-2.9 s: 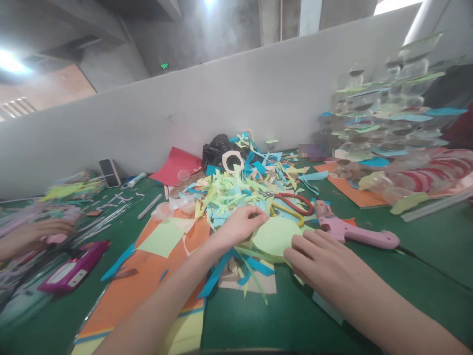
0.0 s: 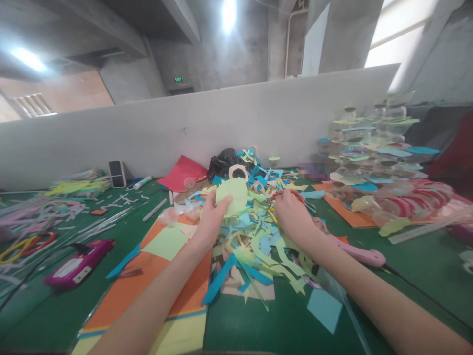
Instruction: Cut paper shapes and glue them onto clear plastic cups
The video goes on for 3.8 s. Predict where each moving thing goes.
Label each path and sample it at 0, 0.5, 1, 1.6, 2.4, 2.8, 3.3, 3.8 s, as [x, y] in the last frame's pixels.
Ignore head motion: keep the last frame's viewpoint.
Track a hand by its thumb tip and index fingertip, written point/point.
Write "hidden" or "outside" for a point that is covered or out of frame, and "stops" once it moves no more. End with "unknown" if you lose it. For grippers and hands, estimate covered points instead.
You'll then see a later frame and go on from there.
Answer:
scissors with red and yellow handles: [282, 197] [282, 197] [286, 195] [275, 210] [276, 208] [276, 210] [274, 210] [272, 209]
right hand: [288, 207]/[282, 206] [290, 206]/[286, 203] [275, 201]/[282, 203] [267, 222]/[274, 219] [264, 220]/[276, 219] [264, 219]/[277, 219] [263, 222]/[271, 218] [259, 217]/[280, 221]

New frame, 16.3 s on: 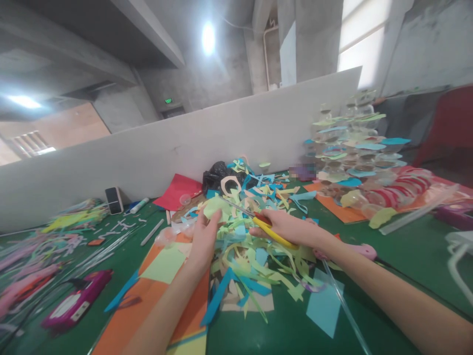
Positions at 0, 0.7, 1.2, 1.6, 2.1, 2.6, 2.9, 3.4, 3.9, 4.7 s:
light green paper shape with clear plastic cup: [216, 209] [215, 210] [214, 210] [214, 209] [218, 210] [219, 210] [217, 213] [218, 213] [222, 212] [245, 221]
scissors with red and yellow handles: [257, 219] [257, 220] [258, 219] [258, 218] [257, 220] [257, 217] [255, 221] [257, 221] [262, 210] [273, 235]
left hand: [220, 209]/[217, 204] [220, 209]/[212, 201] [219, 208]/[203, 203] [220, 209]/[214, 202] [224, 211]/[221, 208] [223, 210]/[221, 207] [223, 211]/[220, 204] [227, 212]/[219, 203] [228, 212]/[220, 205] [243, 224]/[243, 216]
right hand: [248, 233]/[261, 227] [248, 235]/[262, 229] [250, 233]/[265, 226] [251, 237]/[263, 226] [250, 235]/[262, 229] [245, 228]/[262, 226] [250, 240]/[257, 224] [249, 237]/[258, 222] [249, 217]/[268, 220] [261, 210]/[262, 223]

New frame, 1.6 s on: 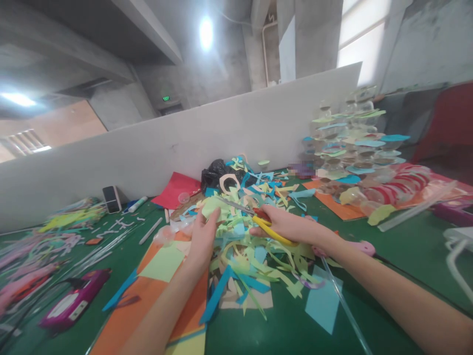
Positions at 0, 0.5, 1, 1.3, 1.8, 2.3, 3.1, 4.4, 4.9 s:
light green paper shape with clear plastic cup: [213, 207] [217, 208] [217, 208] [215, 211] [216, 212] [221, 210] [244, 219] [251, 224] [251, 225]
scissors with red and yellow handles: [256, 216] [256, 218] [256, 215] [254, 219] [256, 219] [261, 208] [272, 233] stops
left hand: [219, 207]/[213, 200] [222, 209]/[220, 206] [221, 208]/[219, 205] [222, 209]/[218, 202] [226, 210]/[217, 202] [227, 210]/[219, 204] [242, 222]/[241, 214] [244, 217]/[248, 215] [243, 221]/[249, 218]
right hand: [249, 235]/[262, 224] [248, 234]/[261, 227] [244, 226]/[261, 224] [249, 238]/[255, 222] [248, 235]/[257, 220] [248, 215]/[267, 218] [260, 208]/[261, 221] [254, 216]/[250, 217] [254, 218]/[247, 219]

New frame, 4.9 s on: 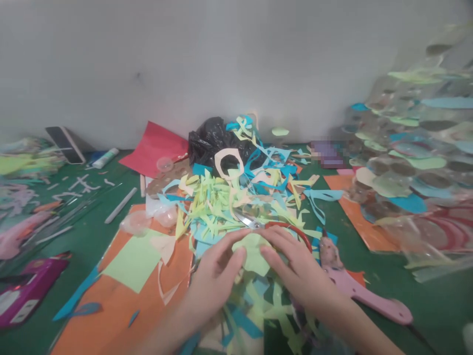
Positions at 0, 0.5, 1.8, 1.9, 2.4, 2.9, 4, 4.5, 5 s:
light green paper shape with clear plastic cup: [252, 253] [241, 261] [240, 277] [242, 278] [241, 279] [246, 278] [246, 284] stops
light pink hot glue gun: [349, 286] [349, 286] [346, 287] [345, 287] [382, 255] [335, 274] [299, 307] stops
left hand: [242, 247]/[249, 234] [223, 275]/[238, 260] [226, 294]/[227, 266] [233, 288]/[234, 262] [237, 292]/[231, 269] [239, 289]/[237, 266] [241, 290]/[236, 268] stops
right hand: [259, 247]/[246, 236] [257, 266]/[239, 247] [351, 308]/[351, 270] [353, 310]/[353, 273] [392, 279]/[378, 244] [314, 288]/[307, 282] [278, 322]/[257, 288] [283, 323]/[262, 285] [279, 319]/[255, 290]

